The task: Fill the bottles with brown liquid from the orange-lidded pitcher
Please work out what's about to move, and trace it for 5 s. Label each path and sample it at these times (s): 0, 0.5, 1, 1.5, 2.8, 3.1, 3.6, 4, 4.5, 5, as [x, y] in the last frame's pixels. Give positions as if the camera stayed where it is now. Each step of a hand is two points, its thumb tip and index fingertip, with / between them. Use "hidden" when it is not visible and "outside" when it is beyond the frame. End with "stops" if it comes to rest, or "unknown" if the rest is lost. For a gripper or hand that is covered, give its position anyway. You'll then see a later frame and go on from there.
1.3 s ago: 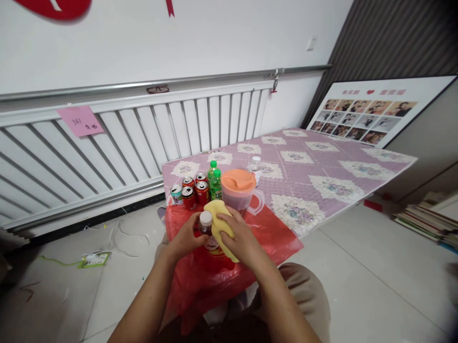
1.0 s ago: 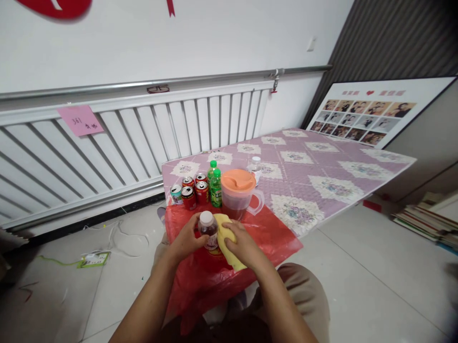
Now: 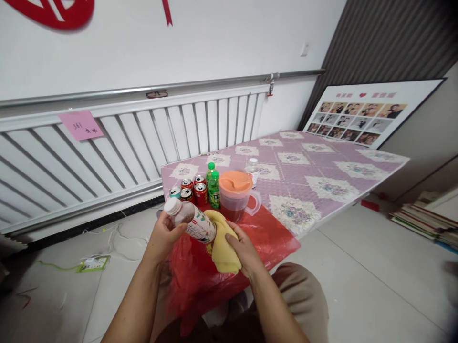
clear bottle with white cap and printed label: [192, 221] [193, 220] [194, 223] [210, 233] [212, 240] [212, 242] [211, 244] [204, 238] [198, 237] [195, 235]
yellow cloth: [223, 245] [218, 265] [260, 260] [257, 253] [240, 255] [242, 258] [239, 261] [231, 252] [223, 247] [236, 243]
left hand: [188, 220]/[181, 202] [187, 218]/[179, 203] [192, 224]/[184, 210] [211, 236]/[204, 217] [202, 244]/[194, 232] [201, 248]/[193, 235] [199, 247]/[191, 235] [192, 240]/[186, 229] [185, 240]/[180, 230] [200, 244]/[180, 221]
right hand: [224, 233]/[224, 221] [218, 244]/[214, 236] [255, 250]/[254, 237] [260, 242]/[255, 230] [240, 243]/[243, 228] [241, 246]/[243, 232] [238, 248]/[242, 233] [230, 241]/[233, 228] [223, 240]/[225, 226] [238, 239]/[235, 225]

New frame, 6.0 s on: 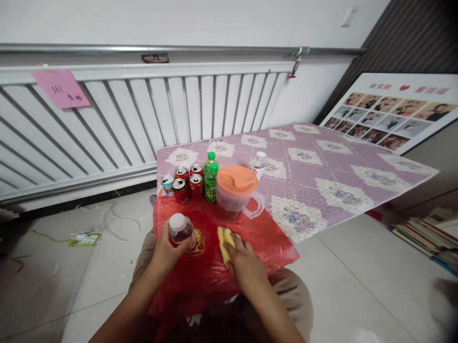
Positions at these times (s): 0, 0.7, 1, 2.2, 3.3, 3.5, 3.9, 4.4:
clear bottle with white cap and printed label: [182, 233] [182, 233] [182, 233] [183, 232] [181, 233] [175, 237] [178, 235] [224, 241]
yellow cloth: [226, 244] [258, 232] [275, 239] [264, 235] [264, 235] [264, 235] [264, 235] hidden
left hand: [188, 237]/[177, 218] [188, 236]/[176, 219] [188, 237]/[177, 219] [189, 236]/[178, 216] [188, 249]/[172, 218] [187, 262]/[176, 224] [184, 261]/[177, 225] [182, 259]/[177, 227]
right hand: [232, 260]/[223, 243] [259, 236]/[256, 222] [278, 242]/[274, 229] [205, 235]/[207, 215] [173, 226]/[177, 210] [172, 227]/[176, 211] [175, 227]/[179, 212] [244, 231]/[244, 213]

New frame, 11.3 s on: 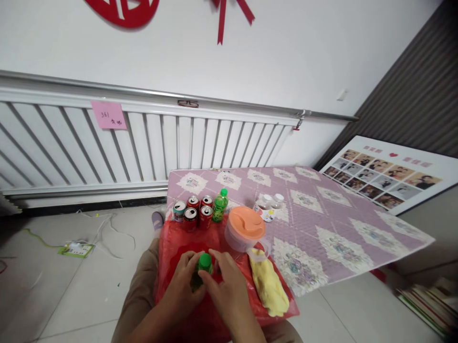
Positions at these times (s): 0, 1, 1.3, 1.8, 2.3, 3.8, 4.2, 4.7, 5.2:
green plastic bottle: [200, 274] [198, 274] [198, 273] [200, 272] [199, 274] [191, 260] [196, 255] [197, 252] [198, 251]
green bottle cap: [205, 260] [203, 262] [201, 260] [203, 260] [203, 261] [239, 288] stops
left hand: [202, 280]/[205, 254] [207, 279]/[209, 258] [206, 278]/[207, 257] [207, 279]/[208, 256] [207, 280]/[207, 257] [195, 265]/[187, 237] [199, 257]/[195, 234] stops
right hand: [202, 270]/[206, 252] [202, 265]/[197, 257] [205, 269]/[196, 250] [204, 265]/[200, 247] [201, 266]/[198, 251] [242, 293]/[236, 278] [241, 294]/[237, 279] [244, 283]/[246, 272] [269, 246]/[260, 247]

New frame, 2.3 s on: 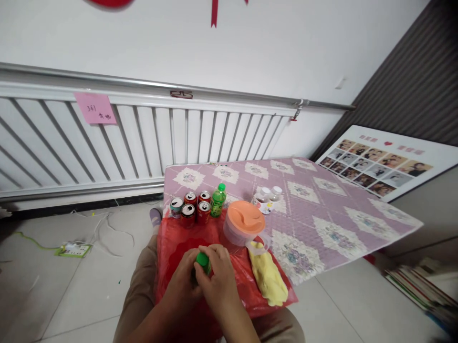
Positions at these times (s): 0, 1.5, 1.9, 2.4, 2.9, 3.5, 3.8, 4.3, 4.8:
green plastic bottle: [199, 272] [190, 257] [195, 252] [196, 249] [197, 247] stops
green bottle cap: [203, 259] [239, 280] stops
orange-lidded pitcher: [243, 227] [243, 227] [243, 227] [243, 227] [242, 227] [237, 222] [242, 218] [243, 234] [232, 240]
left hand: [207, 276]/[207, 254] [195, 262]/[186, 235] [199, 253]/[194, 231] [199, 253]/[195, 229] stops
right hand: [201, 264]/[197, 249] [243, 286]/[236, 271] [241, 286]/[237, 271] [244, 276]/[246, 265] [269, 240]/[259, 241] [258, 223]/[260, 235] [271, 217]/[273, 230] [274, 216]/[285, 232] [253, 215]/[271, 231]

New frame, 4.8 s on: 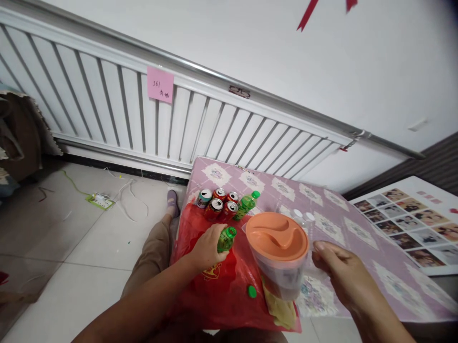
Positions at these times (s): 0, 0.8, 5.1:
orange-lidded pitcher: [279, 254] [270, 250] [284, 251]
right hand: [309, 239]/[321, 261] [293, 232]/[298, 246] [299, 227]/[314, 244]

